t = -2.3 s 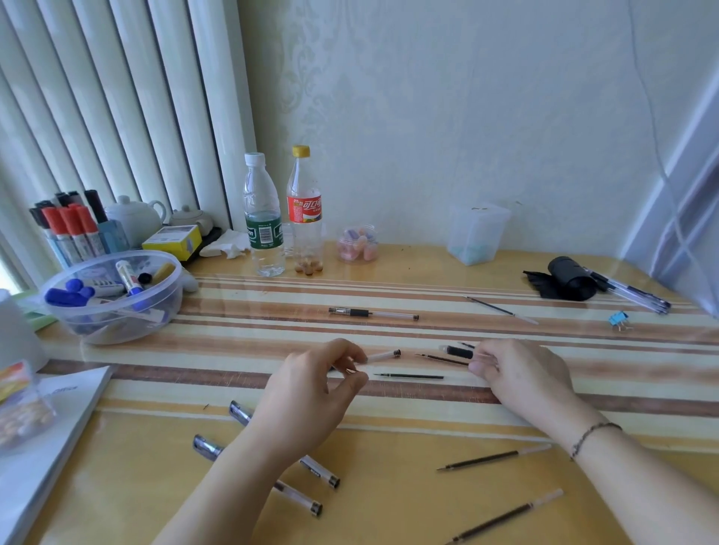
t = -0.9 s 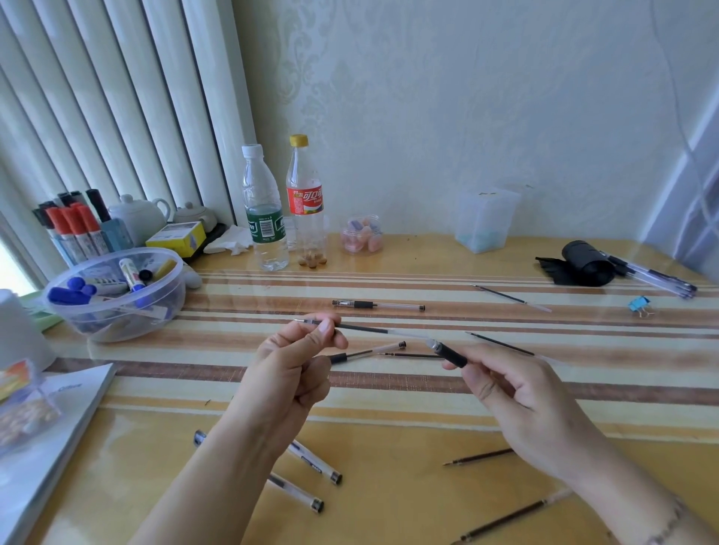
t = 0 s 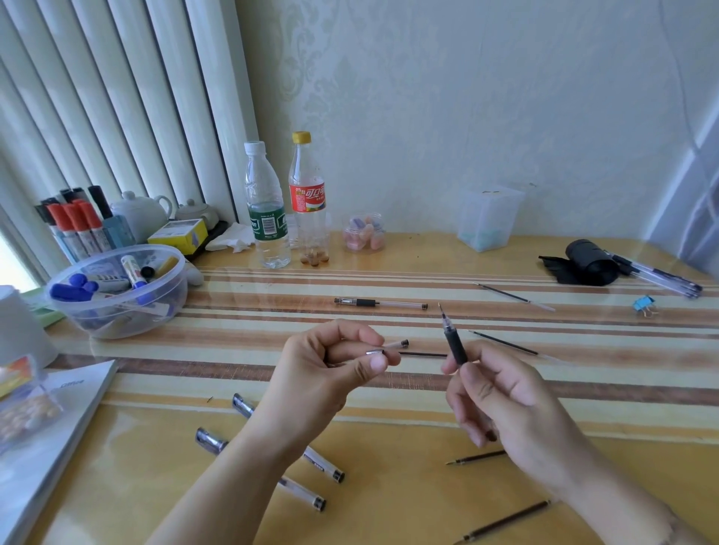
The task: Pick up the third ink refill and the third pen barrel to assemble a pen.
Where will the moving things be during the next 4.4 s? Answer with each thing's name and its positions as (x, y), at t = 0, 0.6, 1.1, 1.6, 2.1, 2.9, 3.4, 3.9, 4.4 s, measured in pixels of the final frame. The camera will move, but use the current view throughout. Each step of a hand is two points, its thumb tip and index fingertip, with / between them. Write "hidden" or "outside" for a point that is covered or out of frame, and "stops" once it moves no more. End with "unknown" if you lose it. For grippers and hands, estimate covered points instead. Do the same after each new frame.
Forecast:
clear gel pen with black grip: (461, 357) (439, 388) (439, 400) (437, 398) (434, 407) (450, 372) (451, 379) (435, 392) (379, 384)
left hand: (388, 360)/(384, 345) (394, 364)/(387, 362) (416, 397)/(408, 398) (403, 389)/(403, 382) (409, 390)/(405, 401) (370, 371)/(377, 299) (396, 388)/(383, 295) (402, 398)/(416, 323) (353, 379)/(359, 367)
right hand: (457, 363)/(443, 382) (441, 402)/(428, 393) (446, 387)/(435, 418) (439, 406)/(457, 416) (439, 390)/(461, 435) (460, 380)/(458, 373) (461, 386)/(457, 378) (440, 402)/(441, 394) (506, 349)/(508, 331)

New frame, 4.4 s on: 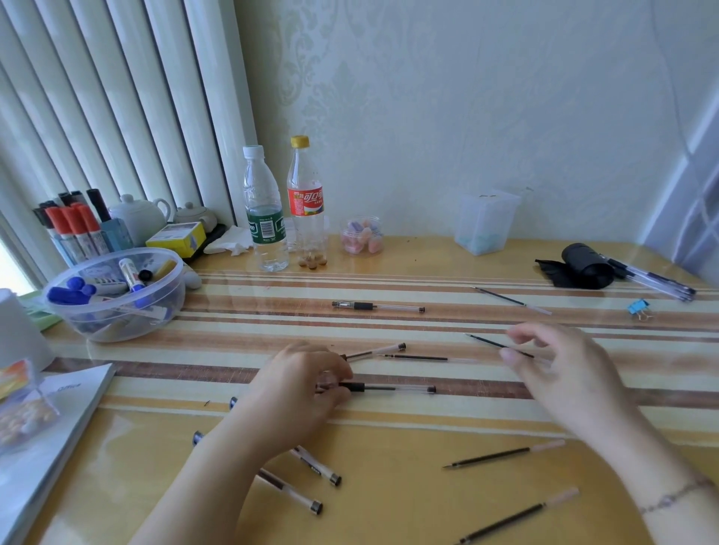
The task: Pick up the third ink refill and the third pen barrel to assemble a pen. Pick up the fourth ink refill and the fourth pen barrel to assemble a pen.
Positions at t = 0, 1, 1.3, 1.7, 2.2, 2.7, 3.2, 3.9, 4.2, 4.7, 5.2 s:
clear gel pen with black grip: (376, 388) (366, 368) stops
clear gel pen with black grip: (365, 354) (339, 355) (432, 376) (436, 401) (443, 392) (433, 388) (434, 387) (503, 317) (470, 343) (452, 331) (451, 337)
black ink refill: (508, 348) (543, 310) (534, 347) (498, 382) (515, 369) (487, 396) (486, 402) (524, 366) (495, 394) (470, 393) (428, 364)
black ink refill: hidden hidden hidden hidden hidden hidden hidden (431, 384) (429, 383) (411, 357) (419, 375)
left hand: (351, 382)/(357, 370) (301, 343)/(313, 348) (399, 367)/(404, 380) (420, 396)/(404, 411) (405, 377)/(394, 395) (387, 356)/(372, 396) (384, 361)/(381, 389) (382, 361)/(384, 382) (390, 357)/(390, 377) (472, 398)/(468, 404) (392, 338)/(396, 350)
right hand: (502, 352)/(504, 334) (516, 326)/(511, 335) (482, 337)/(459, 366) (452, 381)/(464, 432) (472, 369)/(480, 422) (451, 394)/(466, 409) (450, 403)/(435, 392) (479, 359)/(475, 373) (463, 386)/(488, 399) (459, 392)/(459, 383) (445, 381)/(457, 387)

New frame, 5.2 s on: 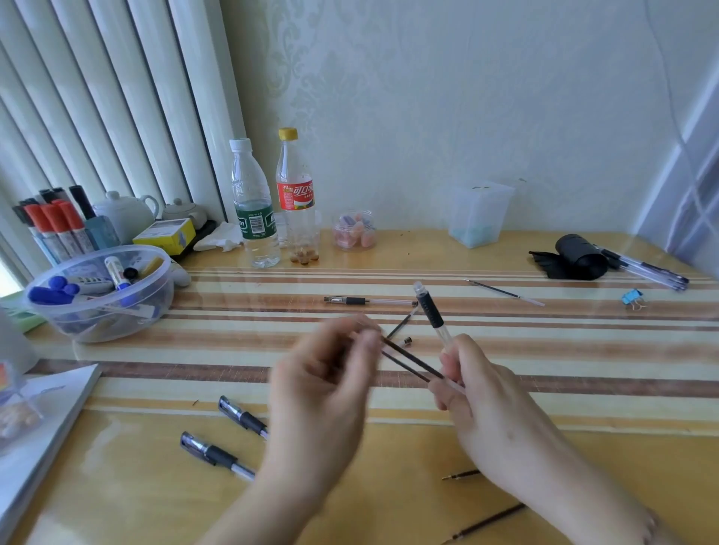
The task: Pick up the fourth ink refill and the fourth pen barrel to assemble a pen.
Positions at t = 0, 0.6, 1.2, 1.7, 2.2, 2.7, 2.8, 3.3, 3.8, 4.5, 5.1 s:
clear gel pen with black grip: (442, 330) (434, 352) (438, 352) (434, 357) (434, 358) (444, 360) (438, 364) (482, 330) (480, 346) (445, 374) (436, 389)
black ink refill: (413, 360) (319, 300) (324, 307) (323, 309) (325, 307) (333, 312) (350, 320) (442, 296) (431, 329) hidden hidden
black ink refill: (410, 370) (409, 387) (413, 388) (413, 393) (413, 394) (430, 391) (425, 395) (455, 361) (454, 387) (445, 372) (434, 356)
left hand: (379, 332)/(384, 345) (257, 287)/(269, 309) (264, 289)/(277, 315) (263, 291)/(268, 318) (264, 291)/(272, 319) (271, 287)/(287, 304) (301, 298)/(315, 312) (372, 333)/(369, 336) (378, 347)/(379, 347) (396, 367)/(394, 361) (399, 391)/(398, 383)
right hand: (436, 375)/(448, 381) (441, 389)/(450, 398) (443, 390)/(456, 401) (445, 391)/(460, 405) (444, 392)/(458, 406) (462, 387)/(480, 403) (463, 389)/(477, 407) (477, 372)/(502, 377) (467, 373)/(505, 379) (436, 400)/(504, 408) (438, 401)/(445, 392)

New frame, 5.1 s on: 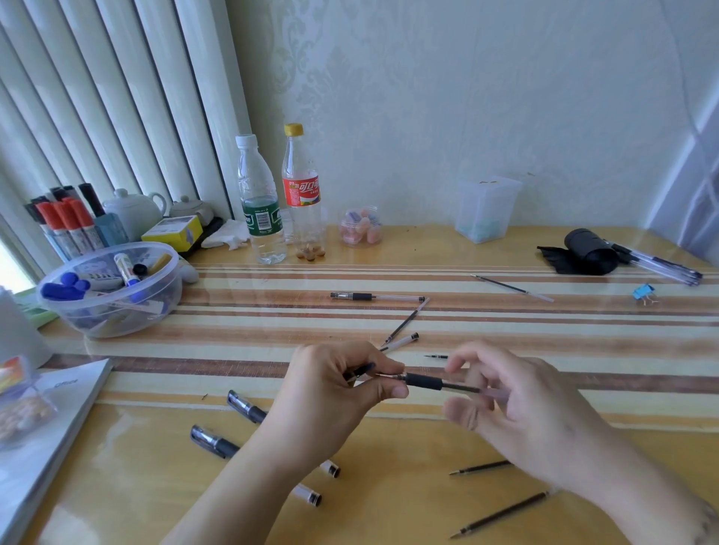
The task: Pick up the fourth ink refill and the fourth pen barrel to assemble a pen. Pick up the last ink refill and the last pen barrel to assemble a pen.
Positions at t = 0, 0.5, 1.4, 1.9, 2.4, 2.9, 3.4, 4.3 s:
clear gel pen with black grip: (399, 344) (399, 344) (399, 344) (399, 344) (399, 344) (399, 344) (349, 382) (292, 364)
clear gel pen with black grip: (444, 384) (440, 394) (453, 362) (441, 369) (429, 381) (373, 358) (325, 384) (277, 397)
black ink refill: (438, 356) (438, 356) (438, 356) (438, 356) (438, 356) (466, 359) (495, 426) (495, 433)
clear gel pen with black grip: (376, 297) (376, 297) (376, 297) (376, 297) (376, 297) (376, 297) (376, 297) (357, 289)
left hand: (407, 386)/(405, 378) (415, 394)/(408, 387) (345, 336)/(356, 364) (407, 375)/(402, 372) (404, 386)/(417, 374) (347, 357)/(355, 353) (311, 375)/(327, 373) (330, 348)/(329, 335)
right hand: (446, 395)/(453, 387) (446, 394)/(453, 413) (451, 376)/(441, 364) (450, 380)/(438, 368) (434, 391)/(419, 375) (483, 358)/(484, 364) (510, 420)/(516, 416) (407, 288)/(408, 282)

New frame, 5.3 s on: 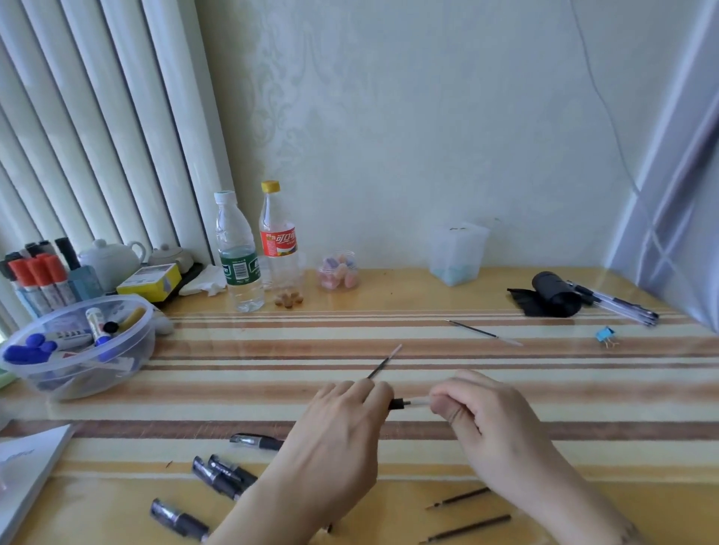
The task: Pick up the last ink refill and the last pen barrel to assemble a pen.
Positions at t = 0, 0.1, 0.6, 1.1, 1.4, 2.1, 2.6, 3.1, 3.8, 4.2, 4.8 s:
clear gel pen with black grip: (409, 402) (405, 413) (402, 417) (390, 420) (392, 419) (418, 408) (442, 420) (443, 414) (456, 342) (508, 324) (502, 323)
black ink refill: hidden hidden hidden hidden hidden (356, 395) (376, 407) (376, 404) (352, 393) (344, 392) (362, 411)
left hand: (366, 420)/(381, 425) (376, 418)/(371, 430) (370, 401)/(369, 407) (353, 384)/(343, 419) (358, 386)/(345, 423) (320, 391)/(324, 393) (334, 398)/(336, 399) (339, 399)/(338, 398) (347, 394)/(360, 387) (343, 393)/(355, 384) (355, 412)/(374, 383)
right hand: (431, 394)/(428, 414) (425, 400)/(421, 419) (440, 402)/(441, 428) (429, 411)/(419, 421) (418, 418)/(411, 413) (438, 416)/(446, 410) (433, 422)/(434, 440) (433, 413)/(444, 448) (454, 359)/(456, 360) (514, 345)/(518, 344) (510, 340)/(507, 345)

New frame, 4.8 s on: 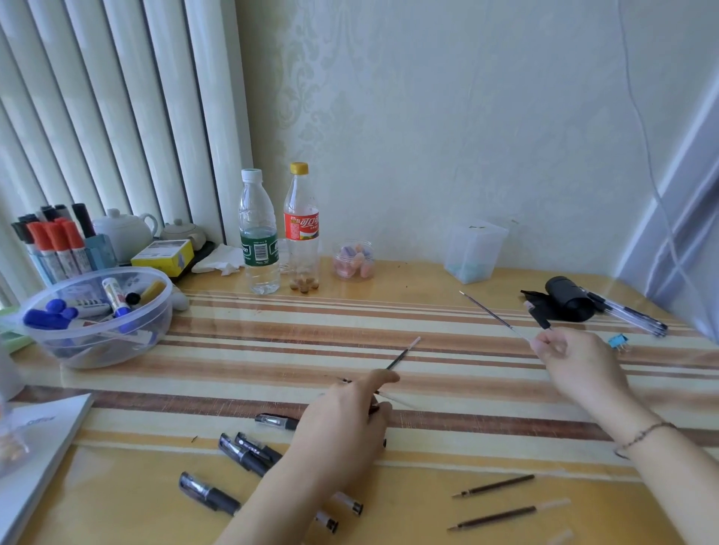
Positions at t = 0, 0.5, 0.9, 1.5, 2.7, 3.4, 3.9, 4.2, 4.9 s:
clear gel pen with black grip: (543, 321) (505, 374) (468, 401) (454, 402) (455, 403) (463, 412) (463, 416) (461, 420) (448, 412)
black ink refill: (500, 319) (427, 359) (413, 375) (386, 358) hidden hidden hidden hidden hidden
left hand: (384, 400)/(403, 373) (396, 375)/(406, 380) (390, 364)/(404, 373) (363, 352)/(377, 356) (404, 367)/(403, 375) (424, 399)/(418, 389) (430, 411)/(426, 403) (429, 412)/(422, 411) (421, 401)/(410, 401)
right hand: (533, 339)/(530, 344) (469, 391)/(469, 403) (443, 417)/(455, 433) (464, 412)/(459, 438) (461, 417)/(456, 421) (464, 427)/(462, 432) (461, 426)/(452, 427) (472, 413)/(473, 451) (455, 438)/(459, 418)

